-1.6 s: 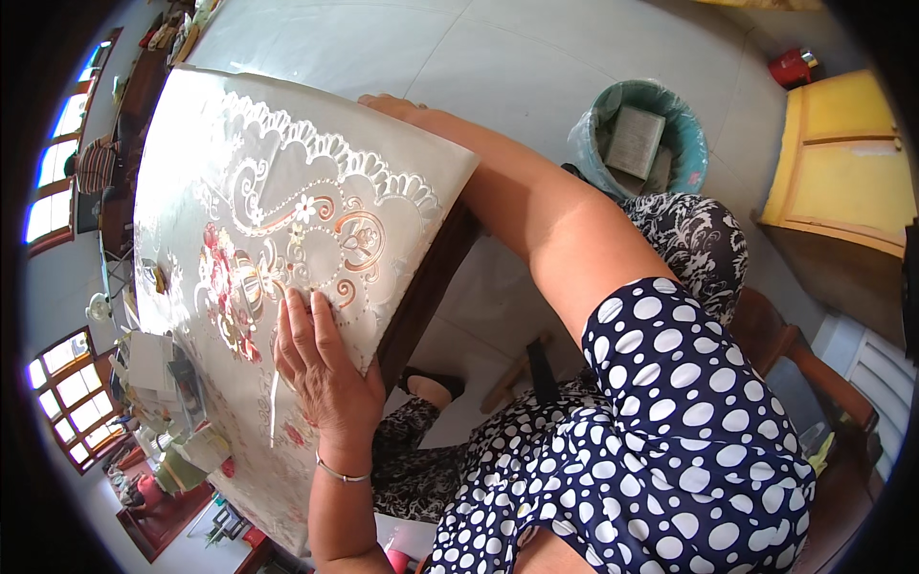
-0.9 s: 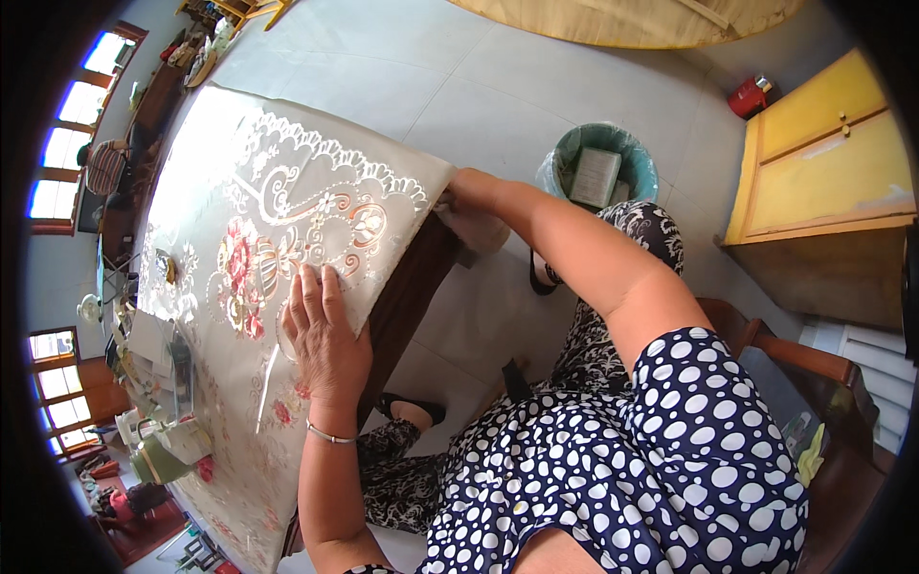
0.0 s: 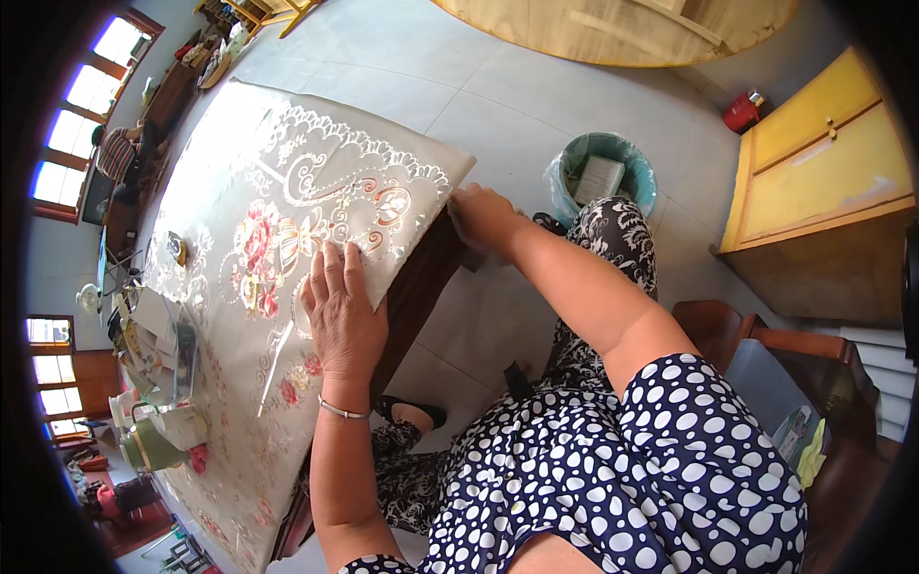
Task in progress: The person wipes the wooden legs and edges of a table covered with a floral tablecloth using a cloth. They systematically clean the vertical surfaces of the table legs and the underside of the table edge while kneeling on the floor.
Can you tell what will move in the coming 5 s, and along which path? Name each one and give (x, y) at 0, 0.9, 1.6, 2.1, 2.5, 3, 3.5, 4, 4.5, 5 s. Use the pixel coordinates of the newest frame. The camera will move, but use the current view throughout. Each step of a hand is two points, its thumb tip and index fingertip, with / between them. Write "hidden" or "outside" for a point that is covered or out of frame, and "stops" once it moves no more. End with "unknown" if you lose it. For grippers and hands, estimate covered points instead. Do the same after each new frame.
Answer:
grey-pink cleaning cloth: (468, 230) (454, 217) (452, 216) (451, 241) (454, 242) (453, 239) (449, 235) (454, 224) (450, 220) (455, 230)
right hand: (458, 213)/(456, 208) (448, 209)/(444, 200) (438, 200)/(433, 193) (428, 199)/(431, 183) (433, 205)/(435, 185) (434, 205)/(434, 193) (439, 208)/(433, 192) (436, 187)/(431, 182) (451, 208)/(438, 203) (435, 189)/(424, 173)

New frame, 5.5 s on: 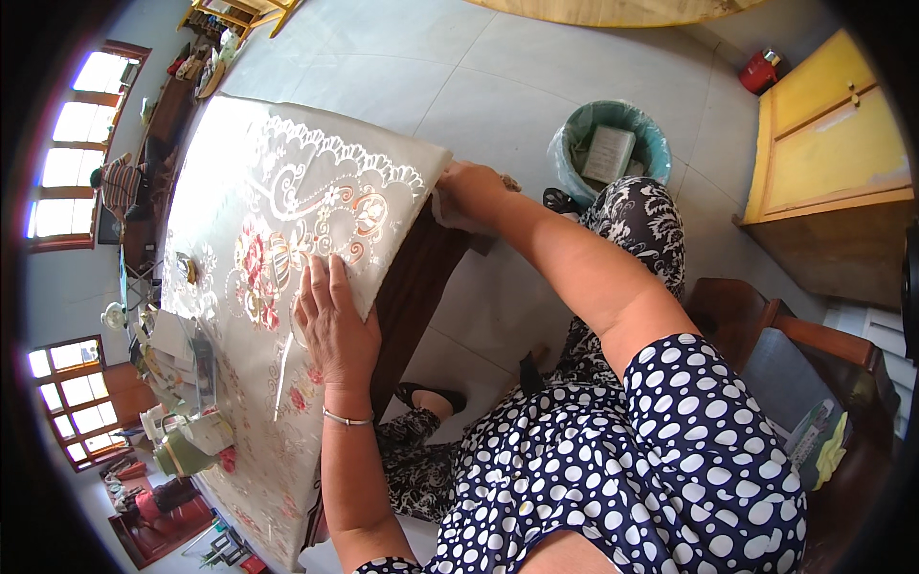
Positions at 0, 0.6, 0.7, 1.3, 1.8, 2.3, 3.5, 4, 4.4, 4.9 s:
grey-pink cleaning cloth: (451, 215) (456, 228) (450, 220) (483, 128) (507, 80) (684, 100) (649, 173) (532, 139) (543, 127) (535, 103)
green trash bin with liner: (610, 148) (610, 148) (610, 148) (610, 148) (610, 148) (610, 148) (590, 108) (483, 86) (414, 80) (414, 80)
left hand: (361, 301)/(333, 256) (360, 303)/(333, 257) (361, 303)/(332, 257) (400, 320)/(362, 275) (501, 409)/(505, 393) (515, 408)/(523, 383) (520, 405)/(520, 393) (514, 406)/(515, 397) (518, 404)/(519, 392) (535, 402)/(542, 393)
right hand: (442, 200)/(436, 191) (417, 199)/(419, 176) (435, 202)/(432, 185) (502, 128)/(497, 107) (520, 6)/(525, 4) (701, 34)/(682, 30) (637, 137)/(638, 146) (518, 103)/(527, 109) (531, 77)/(531, 87) (557, 25)/(513, 33)

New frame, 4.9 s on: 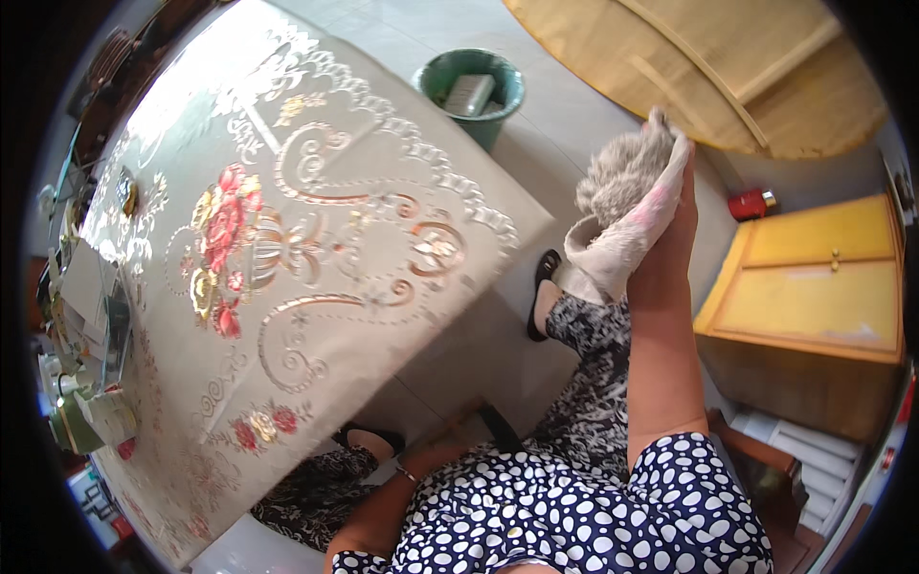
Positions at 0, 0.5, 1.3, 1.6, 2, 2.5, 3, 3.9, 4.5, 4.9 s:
grey-pink cleaning cloth: (627, 204) (566, 115) (504, 60) (530, 73) (569, 78) (492, 43) (473, 44) (465, 48) (456, 62) (438, 126)
small wooden stool: (468, 416) hidden hidden hidden hidden hidden (542, 313) (568, 306) (579, 260) (579, 260)
left hand: (467, 454)/(472, 444) (460, 438)/(465, 431) (444, 438)/(446, 427) (516, 371)/(520, 361) (519, 388)/(523, 379) (517, 383)/(524, 377) (573, 316)/(579, 312) (602, 319)/(609, 316) (562, 268)/(559, 265) (562, 246)/(553, 222)
right hand: (691, 154)/(643, 129) (601, 61)/(569, 63) (537, 10)/(501, 14) (567, 12)/(525, 12) (596, 5)/(545, 6) outside/(457, 8) outside (450, 5)/(426, 21) outside/(419, 22) (423, 61)/(414, 95)

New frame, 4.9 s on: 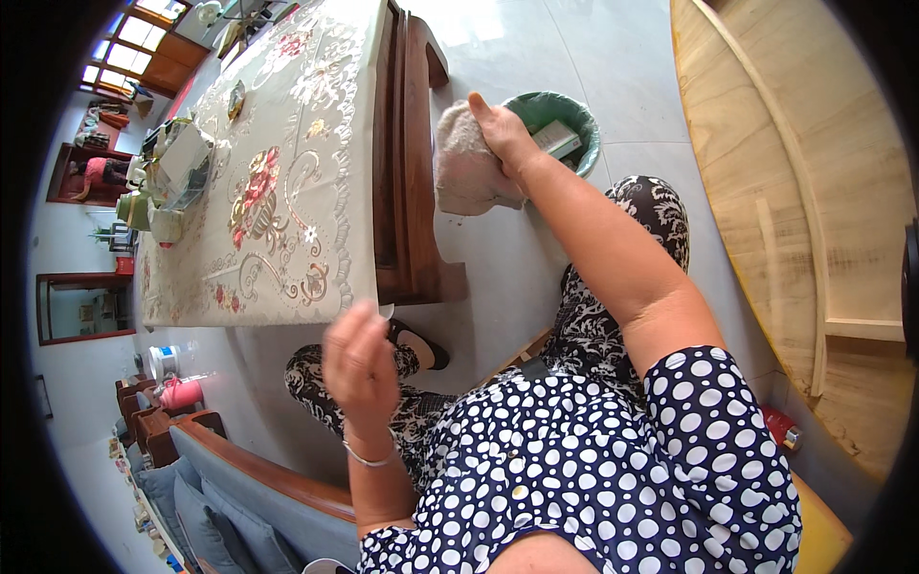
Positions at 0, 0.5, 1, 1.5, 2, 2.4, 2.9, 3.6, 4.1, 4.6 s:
grey-pink cleaning cloth: (470, 162) (484, 242) (462, 242) (401, 210) (435, 236) (396, 222) (386, 144) (385, 147) (384, 149) (380, 236)
left hand: (380, 332)/(374, 313) (373, 299)/(353, 267) (270, 271)/(287, 271) (383, 344)/(367, 279) (317, 239)/(318, 228) (314, 239)/(313, 230) (315, 252)/(314, 240) (315, 256)/(313, 246) (316, 251)/(314, 239) (313, 249)/(312, 237)
right hand: (474, 97)/(473, 121) (507, 189)/(496, 217) (469, 201)/(466, 203) (391, 236)/(401, 207) (428, 227)/(443, 205) (382, 263)/(401, 224) (385, 166)/(391, 154) (395, 54)/(395, 52) (393, 183)/(392, 161) (400, 265)/(395, 242)

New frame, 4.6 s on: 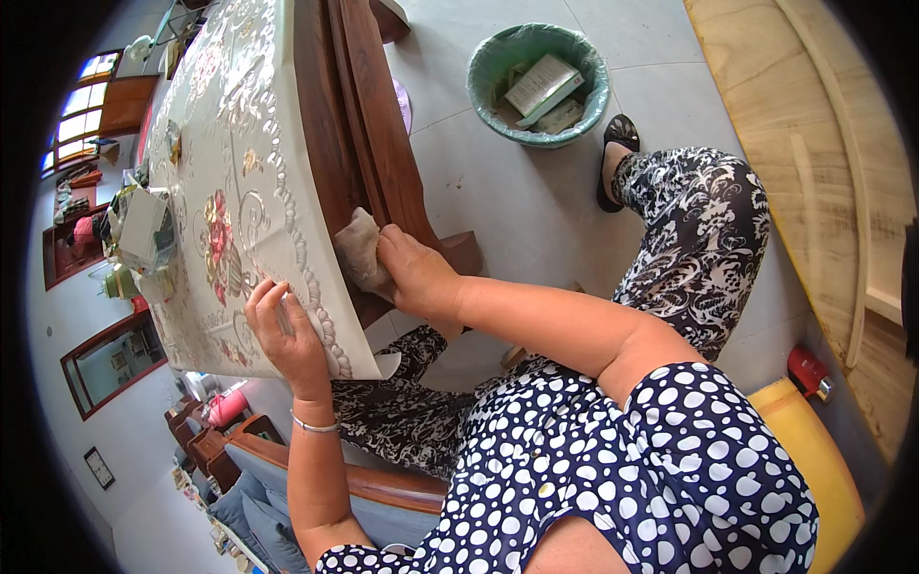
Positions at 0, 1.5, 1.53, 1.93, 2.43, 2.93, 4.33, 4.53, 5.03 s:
grey-pink cleaning cloth: (362, 251) (333, 139) (335, 146) (358, 232) (375, 274) (379, 279) (364, 291) (379, 282) (359, 284)
right hand: (393, 277)/(380, 254) (353, 163)/(343, 147) (355, 174)/(345, 158) (382, 262)/(370, 241) (392, 316)/(393, 279) (396, 327)/(397, 290) (398, 322)/(382, 306) (411, 314)/(395, 297) (393, 319)/(375, 299)

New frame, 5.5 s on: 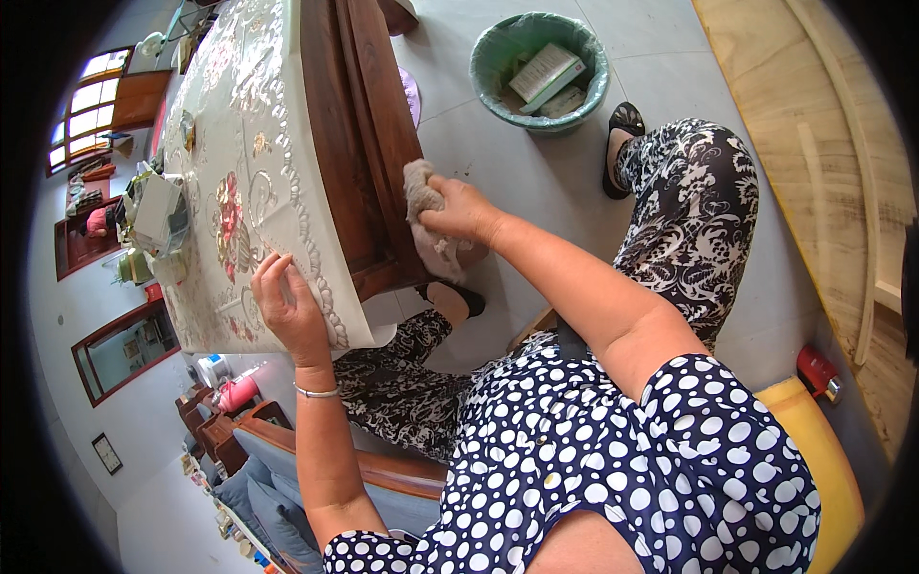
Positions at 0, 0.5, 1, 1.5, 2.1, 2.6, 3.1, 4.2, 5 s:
grey-pink cleaning cloth: (428, 215) (411, 200) (389, 103) (394, 125) (418, 210) (415, 210) (390, 125) (420, 212) (426, 203)
right hand: (424, 219)/(426, 192) (432, 222)/(404, 193) (404, 117)/(386, 97) (406, 147)/(388, 125) (438, 234)/(413, 205) (437, 229)/(413, 201) (408, 141)/(388, 119) (442, 236)/(420, 206) (446, 223)/(427, 192)

